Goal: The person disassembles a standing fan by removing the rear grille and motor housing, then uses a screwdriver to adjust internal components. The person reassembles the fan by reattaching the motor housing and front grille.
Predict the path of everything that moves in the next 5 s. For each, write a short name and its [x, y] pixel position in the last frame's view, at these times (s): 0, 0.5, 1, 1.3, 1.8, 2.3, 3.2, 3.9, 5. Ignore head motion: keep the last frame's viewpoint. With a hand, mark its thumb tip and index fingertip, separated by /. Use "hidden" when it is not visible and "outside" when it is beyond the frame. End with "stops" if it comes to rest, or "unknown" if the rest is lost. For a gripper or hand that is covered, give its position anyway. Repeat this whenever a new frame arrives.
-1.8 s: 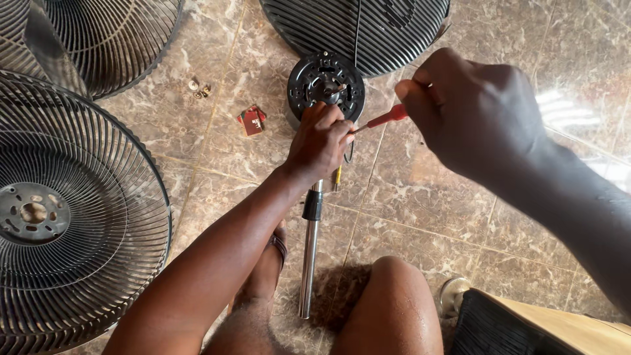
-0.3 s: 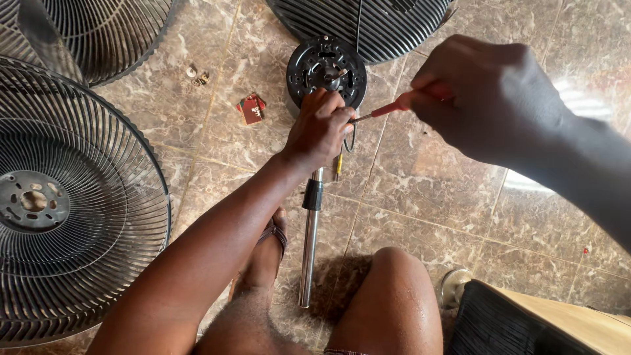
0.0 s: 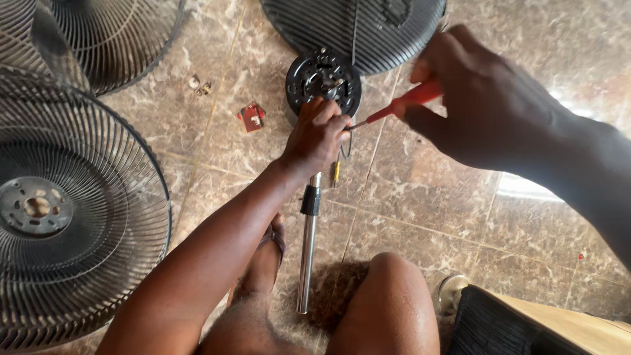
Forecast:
right hand: [406, 107]/[424, 87] [400, 91]/[415, 91] [400, 119]/[407, 108] [413, 103]/[426, 93] [401, 118]/[409, 98] [400, 113]/[408, 93] [404, 108]/[417, 89] [394, 107]/[395, 86] [404, 96]/[419, 87]

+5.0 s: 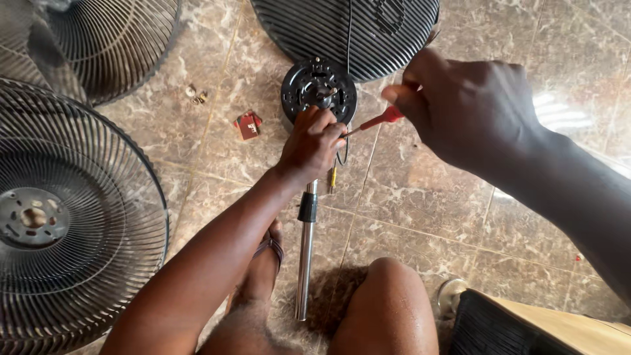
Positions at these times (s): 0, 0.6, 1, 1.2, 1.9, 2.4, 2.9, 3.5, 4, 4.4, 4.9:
red-handled screwdriver: [389, 115] [385, 117] [388, 116] [386, 121] [384, 114] [385, 112] [449, 131] [392, 165] [387, 158] stops
left hand: [344, 141]/[343, 132] [344, 142]/[342, 134] [345, 142]/[344, 132] [347, 140]/[346, 130] [345, 143]/[343, 132] [343, 142]/[342, 132] [310, 153]/[305, 146] [304, 206]/[308, 202] [296, 205]/[302, 199] [290, 155]/[294, 147] [293, 132]/[303, 129]
right hand: [399, 104]/[413, 95] [382, 114]/[397, 100] [388, 112]/[407, 98] [381, 116]/[402, 103] [378, 114]/[405, 97] [379, 103]/[422, 89] [502, 121]/[493, 145] [387, 195]/[397, 198] [326, 190]/[326, 190] [320, 170]/[322, 167] [303, 142]/[306, 133]

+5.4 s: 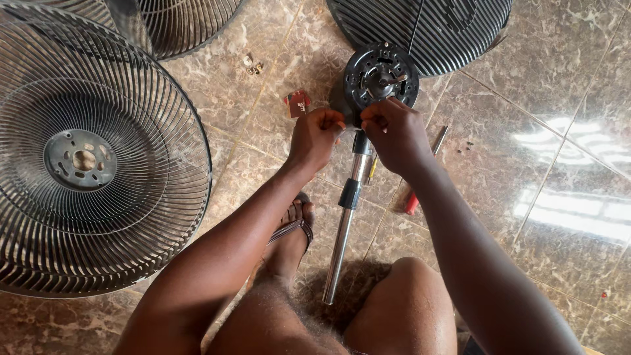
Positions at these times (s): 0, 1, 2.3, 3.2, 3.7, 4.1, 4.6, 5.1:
red-handled screwdriver: [431, 161] [431, 161] [431, 161] [431, 161] [431, 161] [431, 161] [450, 159] [468, 153]
left hand: [342, 124]/[343, 120] [345, 120]/[347, 118] [342, 117]/[344, 115] [341, 114]/[342, 114] [342, 113]/[343, 116] [365, 129]/[351, 132] [350, 129]/[354, 130] [357, 132]/[358, 125]
right hand: [367, 122]/[367, 117] [351, 119]/[357, 121] [349, 129]/[354, 120] [352, 123]/[360, 124] [358, 124]/[367, 131] [412, 193]/[436, 190] [461, 194]/[460, 191] [500, 148]/[500, 152]

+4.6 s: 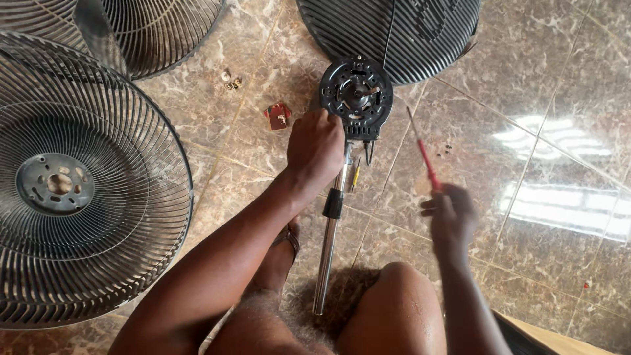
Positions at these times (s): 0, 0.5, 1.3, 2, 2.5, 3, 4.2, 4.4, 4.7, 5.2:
red-handled screwdriver: [426, 160] [436, 156] [399, 133] [394, 130] [379, 111] [367, 115] [368, 113] [365, 114] [358, 116] [372, 114]
right hand: [438, 193]/[437, 190] [466, 148]/[466, 151] [422, 125]/[433, 119] [413, 122]/[425, 118] [372, 108]/[398, 90] [375, 92]/[400, 94] [384, 95]/[389, 78] [380, 99]/[395, 85] [367, 89]/[389, 89] [378, 112]/[404, 102]

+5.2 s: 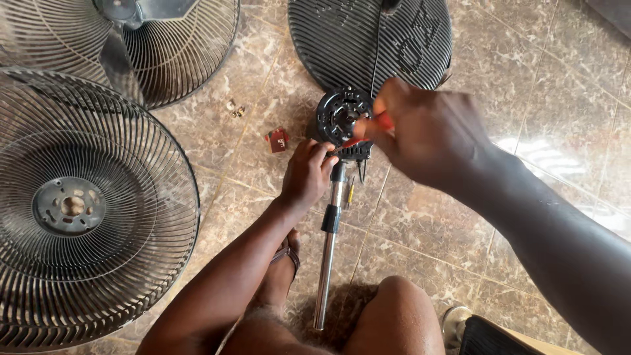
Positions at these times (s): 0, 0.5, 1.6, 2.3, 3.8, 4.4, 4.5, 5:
right hand: [371, 131]/[393, 122] [365, 130]/[389, 125] [370, 121]/[382, 125] [365, 120]/[383, 121] [364, 124]/[380, 114] [362, 123]/[378, 120] [362, 125]/[373, 121] [360, 126]/[387, 115]

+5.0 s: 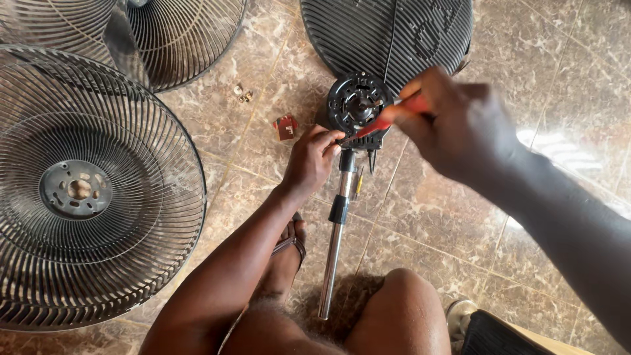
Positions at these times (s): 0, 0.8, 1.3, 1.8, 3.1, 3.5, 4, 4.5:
red-handled screwdriver: [385, 120] [385, 128] [389, 125] [380, 128] [391, 179] [386, 187] [372, 188] [375, 187]
left hand: [338, 148]/[341, 135] [339, 147]/[342, 135] [337, 147]/[342, 135] [337, 147]/[339, 136] [328, 151]/[319, 140] [327, 148]/[321, 131] [327, 157]/[323, 122] [322, 159]/[324, 134]
right hand: [384, 117]/[413, 107] [389, 121]/[412, 111] [389, 117]/[413, 108] [377, 119]/[425, 128] [406, 202]/[411, 208] [392, 219]/[404, 219] [383, 219]/[394, 217] [386, 217]/[392, 219]

